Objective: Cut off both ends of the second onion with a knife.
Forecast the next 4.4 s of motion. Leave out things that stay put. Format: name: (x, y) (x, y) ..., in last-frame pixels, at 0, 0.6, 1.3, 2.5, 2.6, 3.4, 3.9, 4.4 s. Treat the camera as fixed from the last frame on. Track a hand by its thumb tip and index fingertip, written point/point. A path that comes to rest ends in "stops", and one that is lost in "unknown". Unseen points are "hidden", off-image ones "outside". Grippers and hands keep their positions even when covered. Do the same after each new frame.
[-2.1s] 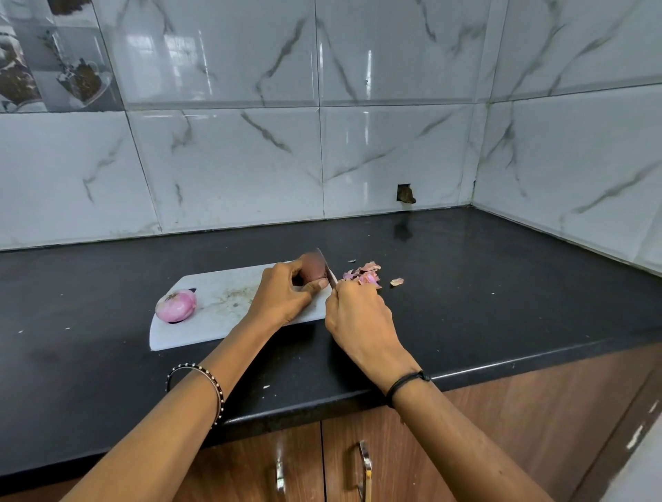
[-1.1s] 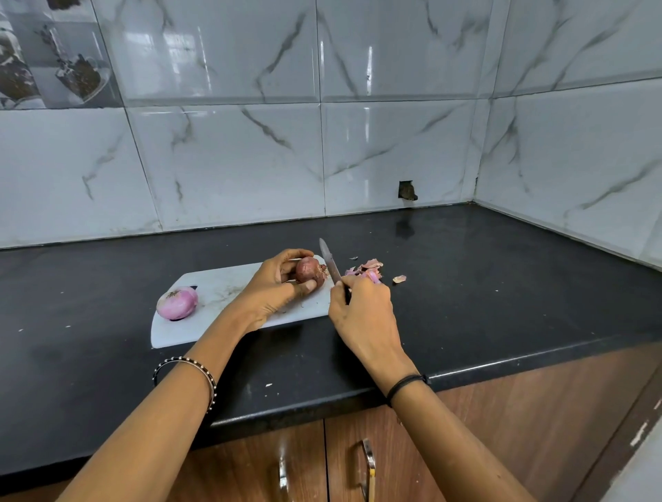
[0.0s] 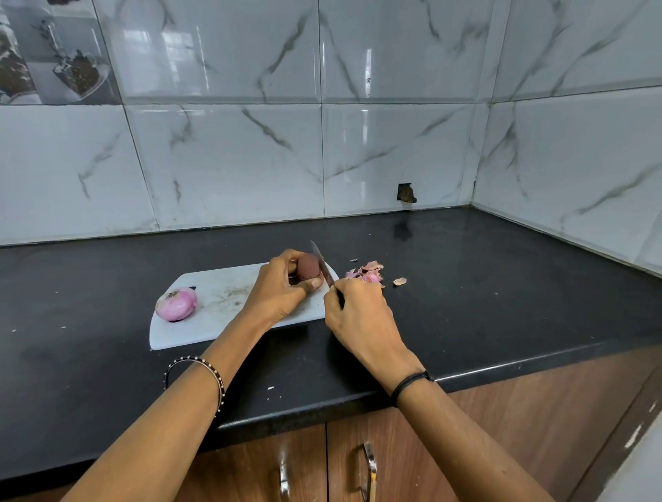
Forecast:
left hand: (319, 282)/(311, 263) (320, 281)/(314, 261) (318, 278)/(314, 260) (327, 294)/(312, 262) (333, 289)/(316, 260) (325, 295)/(315, 257) (321, 291)/(321, 260) (317, 289)/(322, 264)
right hand: (337, 292)/(349, 311) (339, 294)/(336, 303) (339, 297)/(332, 294) (336, 288)/(340, 309) (335, 285)/(340, 307) (336, 288)/(336, 310) (335, 291)/(343, 315) (337, 297)/(335, 306)

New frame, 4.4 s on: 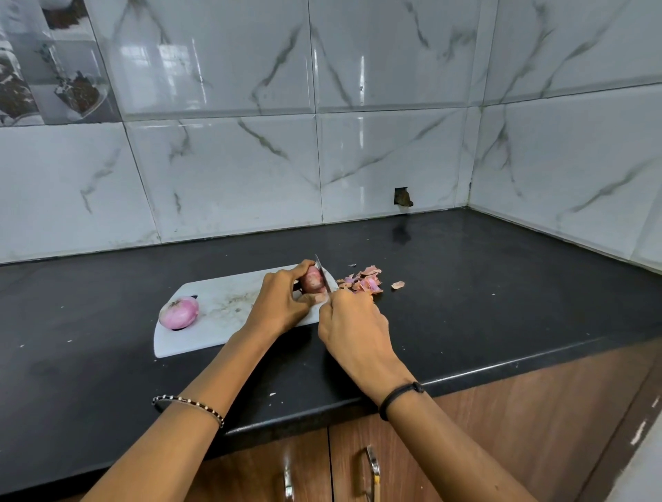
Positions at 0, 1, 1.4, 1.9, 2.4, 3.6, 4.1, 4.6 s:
left hand: (316, 296)/(320, 270) (313, 301)/(307, 266) (316, 282)/(311, 263) (323, 292)/(309, 268) (320, 288)/(313, 263) (314, 291)/(308, 271) (314, 290)/(307, 270) (306, 291)/(309, 271)
right hand: (335, 303)/(334, 312) (336, 291)/(337, 310) (333, 291)/(334, 311) (333, 291)/(332, 316) (332, 289)/(328, 310) (331, 295)/(344, 316) (327, 297)/(337, 314) (327, 303)/(316, 297)

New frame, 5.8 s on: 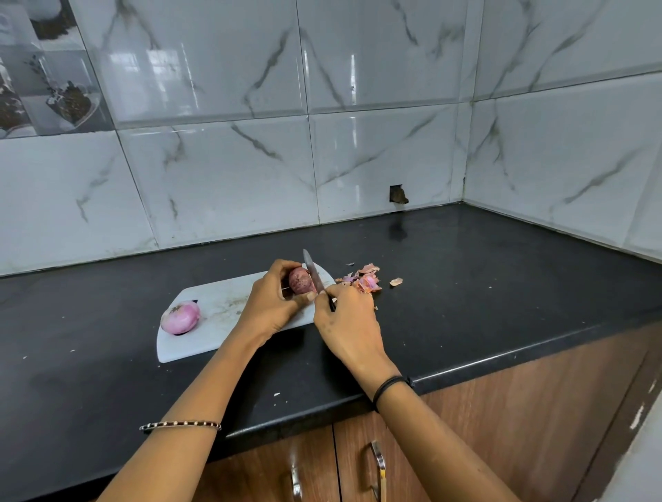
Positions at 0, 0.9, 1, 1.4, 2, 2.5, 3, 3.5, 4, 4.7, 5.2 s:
black-handled kitchen knife: (321, 290) (318, 286) (315, 286) (324, 285) (318, 288) (316, 284) (326, 281) (308, 289) (313, 288) (319, 286) (307, 287)
left hand: (312, 299)/(302, 270) (299, 297)/(310, 279) (299, 297)/(310, 278) (303, 297)/(305, 267) (310, 298)/(303, 269) (301, 298)/(302, 286) (310, 295)/(301, 270) (307, 294)/(295, 271) (307, 293)/(293, 273) (313, 295)/(295, 272) (305, 296)/(288, 270)
right hand: (323, 293)/(329, 316) (321, 294)/(322, 303) (321, 300)/(318, 299) (327, 291)/(329, 296) (317, 292)/(322, 312) (321, 302)/(317, 302) (327, 287)/(328, 297) (313, 293)/(313, 301) (320, 299)/(313, 294) (321, 287)/(323, 296) (309, 288)/(311, 301)

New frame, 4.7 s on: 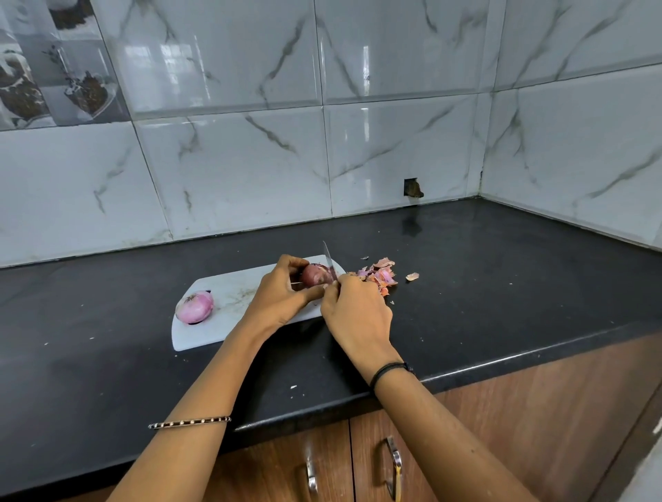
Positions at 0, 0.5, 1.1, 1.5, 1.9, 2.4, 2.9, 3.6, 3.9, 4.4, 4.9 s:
red onion with dark papery skin: (316, 276) (305, 274) (301, 274) (303, 273) (302, 273) (305, 272) (305, 276) (306, 272) (309, 271) stops
black-handled kitchen knife: (335, 279) (323, 280) (318, 282) (320, 281) (318, 281) (338, 276) (341, 276) (330, 280) stops
left hand: (328, 288)/(309, 265) (320, 290)/(303, 263) (314, 290)/(301, 267) (315, 287)/(299, 267) (317, 287)/(297, 259) (325, 279)/(305, 259) (315, 274)/(312, 248) (320, 284)/(307, 257) (326, 281)/(314, 257) (326, 278)/(322, 263) (325, 277)/(321, 267)
right hand: (337, 280)/(338, 290) (326, 281)/(327, 294) (321, 286)/(327, 303) (326, 289)/(327, 293) (322, 284)/(324, 294) (335, 274)/(336, 288) (342, 278)/(337, 290) (332, 279)/(328, 288) (329, 277)/(331, 291) (332, 283)/(336, 302) (327, 282)/(332, 299)

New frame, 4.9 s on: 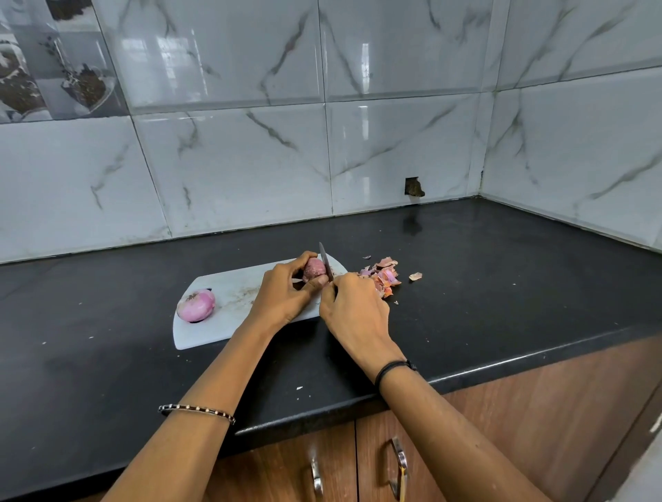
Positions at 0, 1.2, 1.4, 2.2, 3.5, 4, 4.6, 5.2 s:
red onion with dark papery skin: (314, 270) (307, 271) (304, 269) (300, 264) (292, 262) (290, 263) (291, 263) (284, 259)
black-handled kitchen knife: (331, 278) (335, 282) (335, 279) (335, 280) (328, 293) (358, 289) (358, 291) (318, 282)
left hand: (328, 277)/(324, 266) (314, 280)/(313, 258) (308, 273)/(307, 254) (302, 260)/(307, 253) (292, 242)/(297, 252) (287, 239)/(291, 252) (289, 240)/(294, 253) (275, 237)/(285, 253)
right hand: (331, 282)/(336, 299) (339, 285)/(337, 300) (337, 281)/(334, 292) (335, 281)/(340, 291) (340, 285)/(340, 291) (367, 282)/(373, 287) (367, 284)/(375, 290) (317, 274)/(330, 275)

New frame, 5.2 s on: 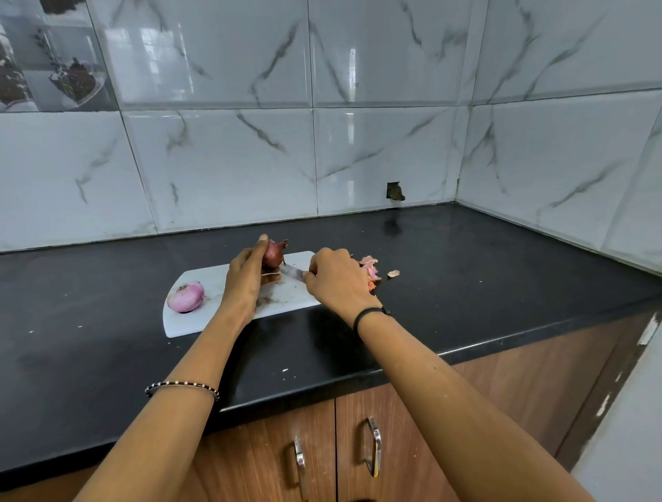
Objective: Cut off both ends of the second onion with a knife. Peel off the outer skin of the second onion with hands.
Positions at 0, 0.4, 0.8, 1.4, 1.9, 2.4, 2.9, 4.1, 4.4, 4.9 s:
red onion with dark papery skin: (272, 255) (270, 254) (277, 257) (279, 258) (281, 258) (343, 248) (346, 242) (331, 238) (340, 243) (338, 245)
black-handled kitchen knife: (304, 276) (301, 278) (356, 271) (327, 279) (317, 305) stops
left hand: (264, 234)/(272, 250) (262, 234)/(271, 250) (273, 236)/(278, 251) (274, 234)/(280, 248) (277, 238)/(285, 251) (350, 229)/(346, 245) (350, 219)/(354, 243) (327, 217)/(336, 240) (342, 221)/(349, 247) (338, 223)/(346, 249)
right hand: (303, 268)/(315, 270) (307, 273)/(315, 272) (357, 261)/(368, 270) (335, 273)/(345, 289) (322, 275)/(332, 289) (353, 234)/(354, 235) (360, 238)/(356, 233) (360, 252)/(358, 252) (350, 248)/(355, 243) (350, 247)/(349, 243)

